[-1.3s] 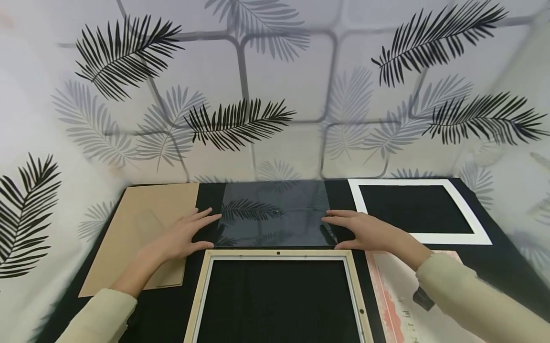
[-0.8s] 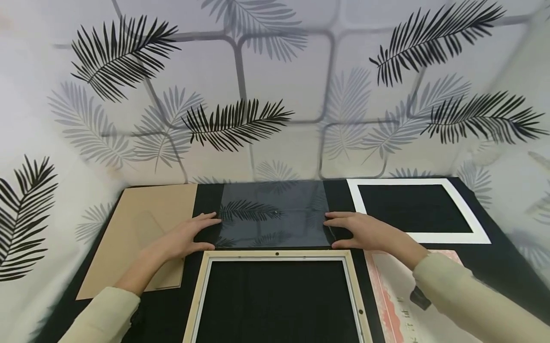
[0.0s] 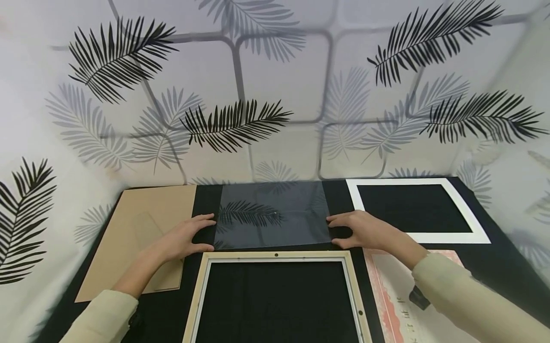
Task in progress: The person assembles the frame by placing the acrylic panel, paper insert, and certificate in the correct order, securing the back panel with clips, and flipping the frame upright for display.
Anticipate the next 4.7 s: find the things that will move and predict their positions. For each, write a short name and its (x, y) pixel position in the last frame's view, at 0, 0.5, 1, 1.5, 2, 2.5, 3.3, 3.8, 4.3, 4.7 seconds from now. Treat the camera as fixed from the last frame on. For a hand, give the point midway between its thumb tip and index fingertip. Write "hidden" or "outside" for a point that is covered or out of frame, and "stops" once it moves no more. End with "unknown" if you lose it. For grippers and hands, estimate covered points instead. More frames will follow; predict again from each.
clear acrylic panel: (273, 213) (273, 213) (273, 212) (274, 212) (273, 212) (272, 212) (269, 186) (274, 181) (276, 181) (280, 196)
left hand: (221, 230) (220, 230) (219, 228) (221, 234) (220, 234) (217, 232) (208, 220) (209, 217) (213, 219) (217, 234)
right hand: (327, 229) (327, 229) (329, 228) (328, 226) (328, 227) (328, 227) (338, 212) (346, 198) (343, 199) (348, 215)

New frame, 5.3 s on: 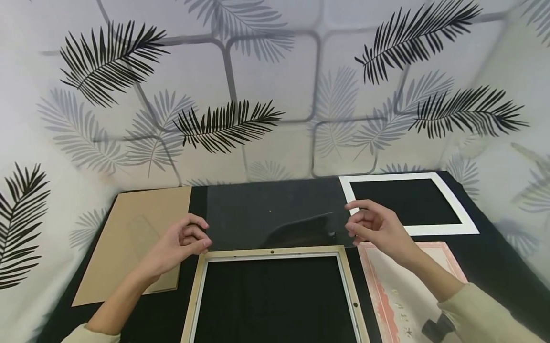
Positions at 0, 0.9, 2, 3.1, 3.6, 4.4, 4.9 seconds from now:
clear acrylic panel: (276, 200) (273, 220) (275, 252) (274, 280) (274, 291) (272, 300) (272, 303)
left hand: (215, 231) (208, 245) (210, 261) (205, 279) (203, 289) (198, 301) (199, 301)
right hand: (343, 216) (340, 231) (344, 253) (346, 276) (348, 288) (348, 301) (348, 303)

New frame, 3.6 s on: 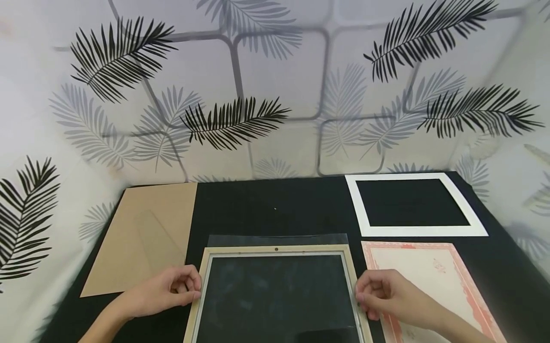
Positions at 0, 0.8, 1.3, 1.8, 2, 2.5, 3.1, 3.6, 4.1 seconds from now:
clear acrylic panel: (278, 289) (276, 297) stops
left hand: (208, 284) (203, 296) (203, 296) (203, 296) (203, 297) (202, 300) (201, 301) (206, 277) (210, 260)
right hand: (353, 288) (352, 300) (352, 302) (352, 303) (353, 304) (355, 307) (354, 306) (353, 290) (351, 276)

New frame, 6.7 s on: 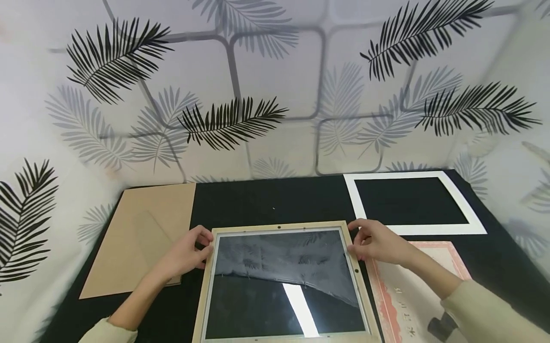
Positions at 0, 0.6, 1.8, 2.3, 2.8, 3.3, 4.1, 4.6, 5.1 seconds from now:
clear acrylic panel: (283, 279) (281, 260) stops
wooden picture frame: (283, 279) (281, 261) stops
left hand: (220, 239) (222, 225) (223, 227) (224, 227) (222, 227) (221, 226) stops
right hand: (343, 235) (340, 221) stops

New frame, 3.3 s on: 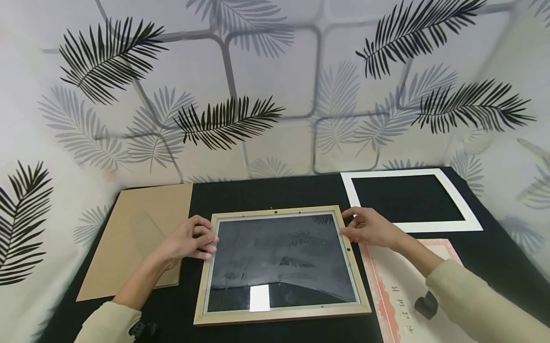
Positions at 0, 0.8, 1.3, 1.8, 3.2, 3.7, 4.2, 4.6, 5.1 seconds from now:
right hand: (337, 221) (337, 220) (337, 220) (337, 220) (337, 220) (337, 220) (334, 217) (334, 218) (361, 212)

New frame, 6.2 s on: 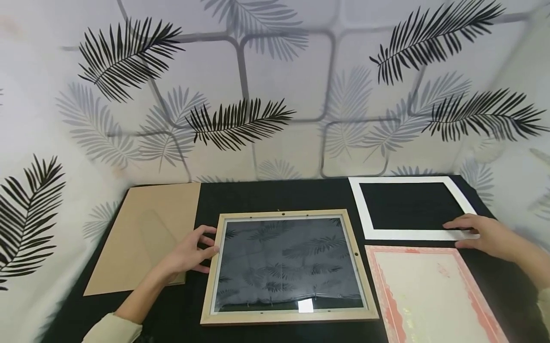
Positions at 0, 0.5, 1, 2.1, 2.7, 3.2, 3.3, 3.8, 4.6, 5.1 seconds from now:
white paper mat insert: (416, 207) (417, 208) (418, 208) (413, 197) (369, 190) (333, 201) (324, 205) (301, 220) (290, 244) (286, 262)
right hand: (435, 232) (436, 233) (436, 234) (435, 223) (395, 217) (362, 226) (356, 230) (334, 247) (319, 277) (317, 291)

